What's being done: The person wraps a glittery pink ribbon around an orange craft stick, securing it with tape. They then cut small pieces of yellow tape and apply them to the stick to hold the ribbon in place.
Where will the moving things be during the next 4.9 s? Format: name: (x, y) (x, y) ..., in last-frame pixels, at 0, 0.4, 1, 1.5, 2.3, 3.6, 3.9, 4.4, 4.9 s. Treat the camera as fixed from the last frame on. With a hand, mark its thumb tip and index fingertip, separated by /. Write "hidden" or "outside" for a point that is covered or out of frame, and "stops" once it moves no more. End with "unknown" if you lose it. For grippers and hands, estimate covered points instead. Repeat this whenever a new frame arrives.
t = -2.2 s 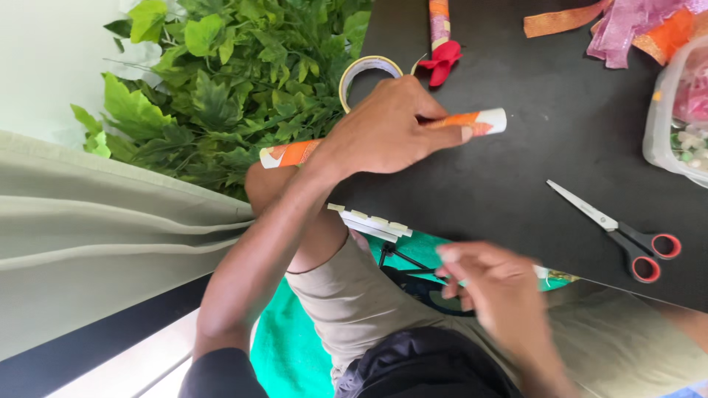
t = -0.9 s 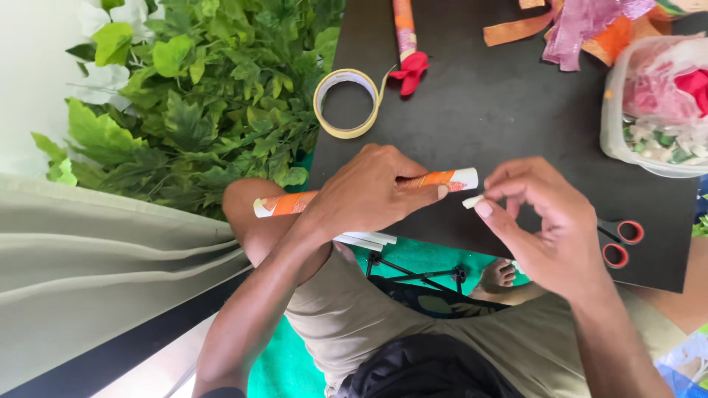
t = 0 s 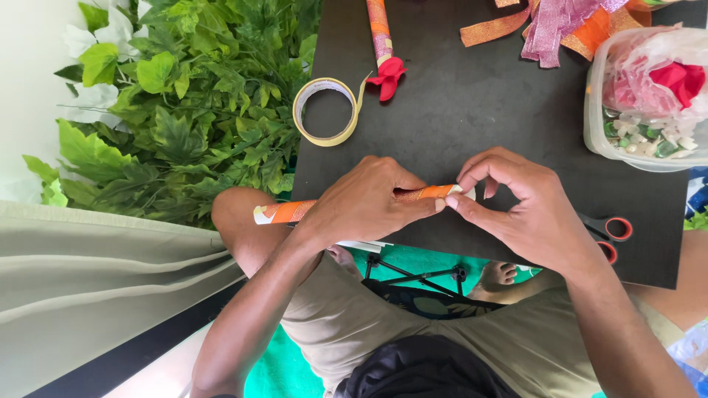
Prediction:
orange ribbon-wrapped craft stick: (365, 203) (365, 201) (368, 203) (371, 200) (386, 191) (396, 156) (393, 163) (401, 196) (412, 206)
small piece of yellow tape: (456, 190) (456, 186) (449, 189) (456, 190) (468, 184) hidden hidden (481, 152) (486, 155)
left hand: (440, 201)/(386, 207) (441, 196)/(387, 200) (443, 191)/(390, 197) (445, 193)/(399, 204) (450, 168)/(415, 205) (475, 136)/(422, 171) (469, 137)/(438, 173) (479, 146)/(479, 184) (481, 156)/(486, 177)
right hand: (452, 202)/(460, 195) (454, 199)/(464, 180) (454, 197)/(445, 180) (458, 181)/(442, 192) (468, 181)/(449, 177) (486, 168)/(468, 155) (483, 165)/(462, 150) (493, 163)/(465, 143) (500, 157)/(464, 134)

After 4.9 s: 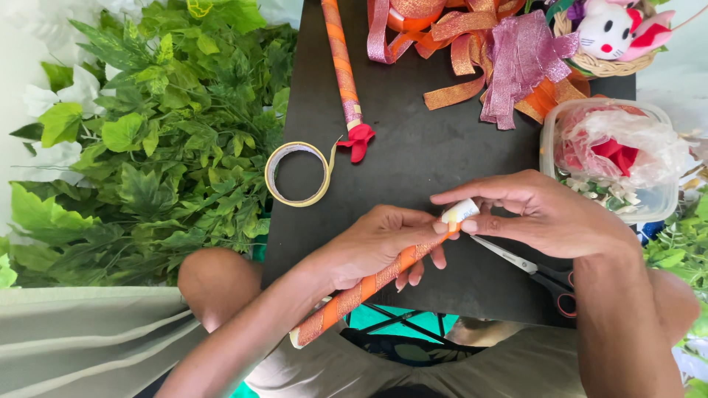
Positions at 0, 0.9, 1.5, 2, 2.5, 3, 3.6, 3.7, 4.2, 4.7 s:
orange ribbon-wrapped craft stick: (385, 274) (365, 215) (363, 229) (372, 231) (369, 236) (384, 253) (374, 244) (373, 243) (359, 244) (310, 229)
glittery pink ribbon strip: hidden (508, 83) (462, 132) (432, 186) (416, 188) (434, 202) (429, 210) (429, 210) (428, 219) (375, 214)
small piece of yellow tape: (452, 226) (394, 135) (407, 157) hidden hidden hidden hidden hidden hidden hidden
left hand: (448, 228)/(455, 245) (375, 141)/(412, 150) (390, 163)/(422, 177) (400, 163)/(396, 201) (406, 177)/(401, 214) (426, 204)/(430, 228) (435, 223)/(423, 242) (426, 222)/(407, 245) (422, 216)/(399, 250) (368, 199)/(332, 223)
right hand: (466, 226)/(431, 202) (520, 96)/(529, 90) (471, 170)/(467, 122) (464, 225)/(445, 200) (471, 222)/(458, 171) (446, 214)/(428, 178) (443, 222)/(431, 194) (444, 221)/(431, 195) (435, 229)/(424, 198) (360, 322)/(356, 316)

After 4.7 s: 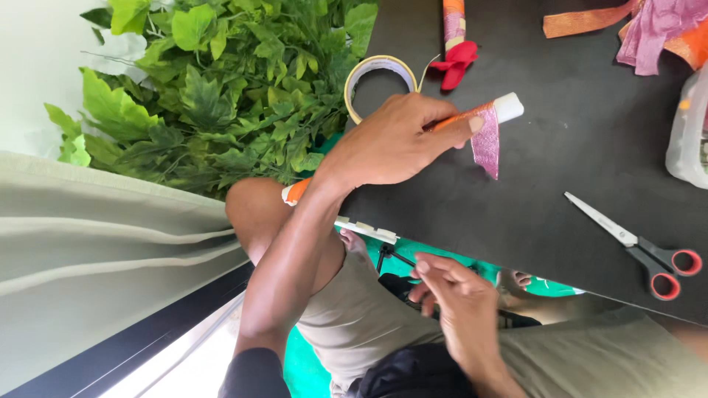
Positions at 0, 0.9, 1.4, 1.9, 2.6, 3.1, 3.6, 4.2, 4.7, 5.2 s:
orange ribbon-wrapped craft stick: (403, 149) (362, 175) (382, 194) (397, 186) (397, 187) (399, 187) (399, 188) (399, 185) (403, 185) (450, 161)
glittery pink ribbon strip: (486, 140) (439, 168) (475, 195) (480, 196) (481, 196) (484, 197) (483, 197) (482, 195) (489, 189) (541, 138)
small piece of yellow tape: (385, 234) (387, 230) (515, 205) (491, 180) (489, 181) (490, 178) (487, 176) (486, 177) (505, 151) (526, 121)
left hand: (482, 121)/(429, 146) (431, 154)/(383, 168) (473, 192)/(428, 212) (485, 184)/(440, 203) (487, 184)/(444, 203) (490, 187)/(447, 204) (488, 189)/(448, 203) (488, 184)/(448, 199) (492, 184)/(461, 195) (532, 130)/(498, 167)
right hand: (421, 264)/(414, 258) (396, 237)/(394, 244) (528, 213)/(531, 213) (491, 179)/(493, 189) (489, 183)/(490, 190) (490, 189)/(495, 189) (492, 189)/(504, 180) (498, 187)/(477, 172) (492, 180)/(481, 187) (531, 157)/(548, 108)

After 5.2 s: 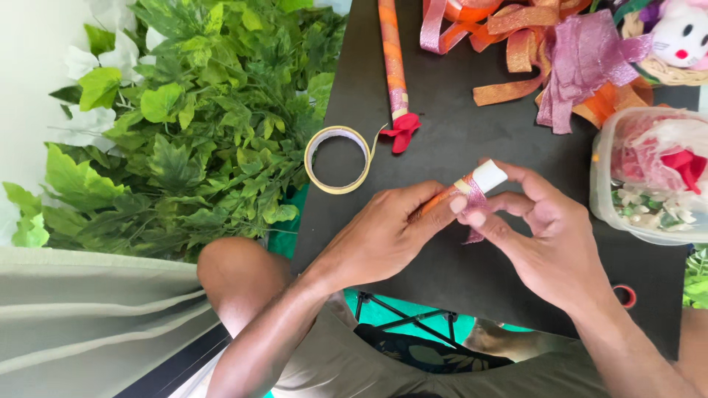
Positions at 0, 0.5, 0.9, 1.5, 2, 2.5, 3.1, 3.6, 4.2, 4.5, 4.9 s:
orange ribbon-wrapped craft stick: (400, 224) (462, 205) (461, 215) (459, 222) (462, 223) (466, 227) (468, 223) (470, 225) (472, 226) (469, 227) (462, 219)
glittery pink ribbon strip: (475, 202) (533, 148) (505, 160) (504, 171) (507, 171) (512, 168) stops
small piece of yellow tape: (461, 187) (516, 137) hidden hidden hidden hidden hidden hidden hidden hidden hidden
left hand: (460, 201)/(440, 230) (523, 145)/(519, 182) (499, 140)/(503, 193) (501, 150)/(496, 204) (505, 152)/(501, 208) (510, 166)/(504, 215) (504, 157)/(492, 210) (510, 157)/(496, 210) (511, 157)/(492, 214) (507, 156)/(506, 218) (499, 156)/(486, 204)
right hand: (471, 217)/(481, 172) (529, 168)/(526, 174) (511, 170)/(505, 184) (510, 179)/(507, 196) (511, 183)/(509, 192) (513, 176)/(501, 181) (516, 172)/(521, 194) (519, 174)/(522, 195) (513, 178)/(510, 179) (515, 173)/(516, 201) (510, 179)/(510, 202)

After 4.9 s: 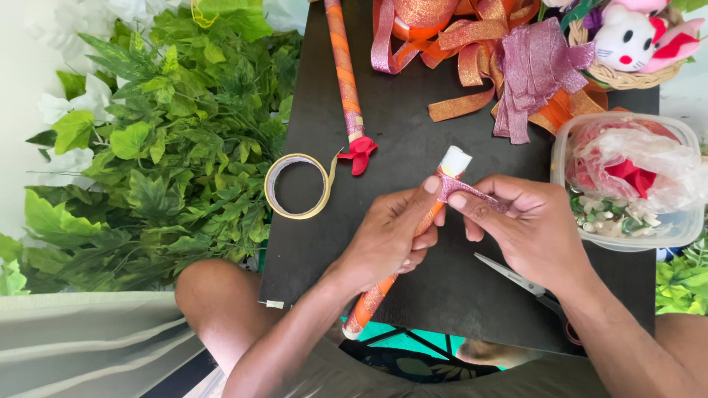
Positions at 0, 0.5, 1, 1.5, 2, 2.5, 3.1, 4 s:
orange ribbon-wrapped craft stick: (407, 242) (407, 244) (408, 250) (409, 251) (412, 255) (414, 254) (409, 252) (414, 258)
left hand: (435, 179)/(432, 225) (434, 173)/(434, 221) (434, 175)/(443, 235) (437, 174)/(424, 232) (438, 180)/(426, 243) (442, 182)/(440, 234) (433, 171)/(435, 228) (436, 174)/(448, 237)
right hand: (454, 198)/(457, 221) (457, 194)/(454, 211) (455, 198)/(450, 213) (455, 199)/(451, 211) (456, 206)/(439, 198) (450, 200)/(445, 208) (463, 195)/(459, 212) (459, 193)/(451, 208)

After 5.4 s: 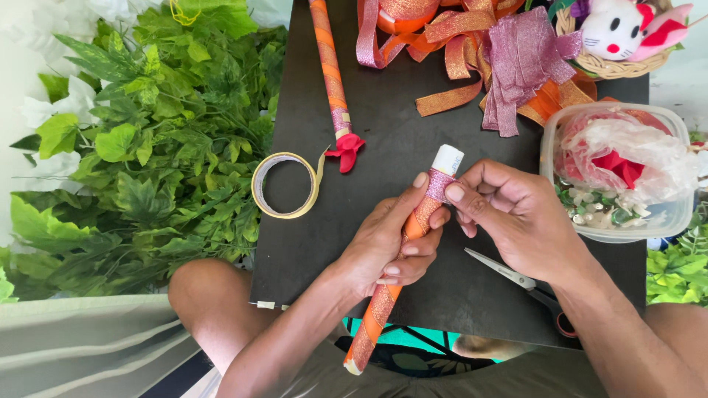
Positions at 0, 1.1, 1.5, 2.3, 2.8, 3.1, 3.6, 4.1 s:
orange ribbon-wrapped craft stick: (403, 259) (404, 258) (402, 259) (304, 262) (224, 297) (222, 306) (251, 308) (363, 302)
glittery pink ribbon strip: (439, 186) (442, 192) (443, 193) (330, 194) (231, 229) (230, 237) (269, 239) (392, 229)
small piece of yellow tape: hidden hidden hidden hidden (294, 307) (292, 306) (295, 316) (413, 238)
left hand: (423, 175)/(439, 226) (432, 183)/(447, 226) (436, 191)/(448, 227) (316, 193)/(335, 233) (218, 232)/(249, 261) (218, 241)/(247, 270) (257, 242)/(280, 275) (386, 232)/(394, 269)
right hand: (452, 194)/(452, 208) (444, 192)/(447, 207) (443, 194)/(450, 211) (372, 346)/(366, 344) (303, 315)/(306, 317) (298, 311)/(299, 318) (302, 313)/(300, 320) (421, 246)/(423, 251)

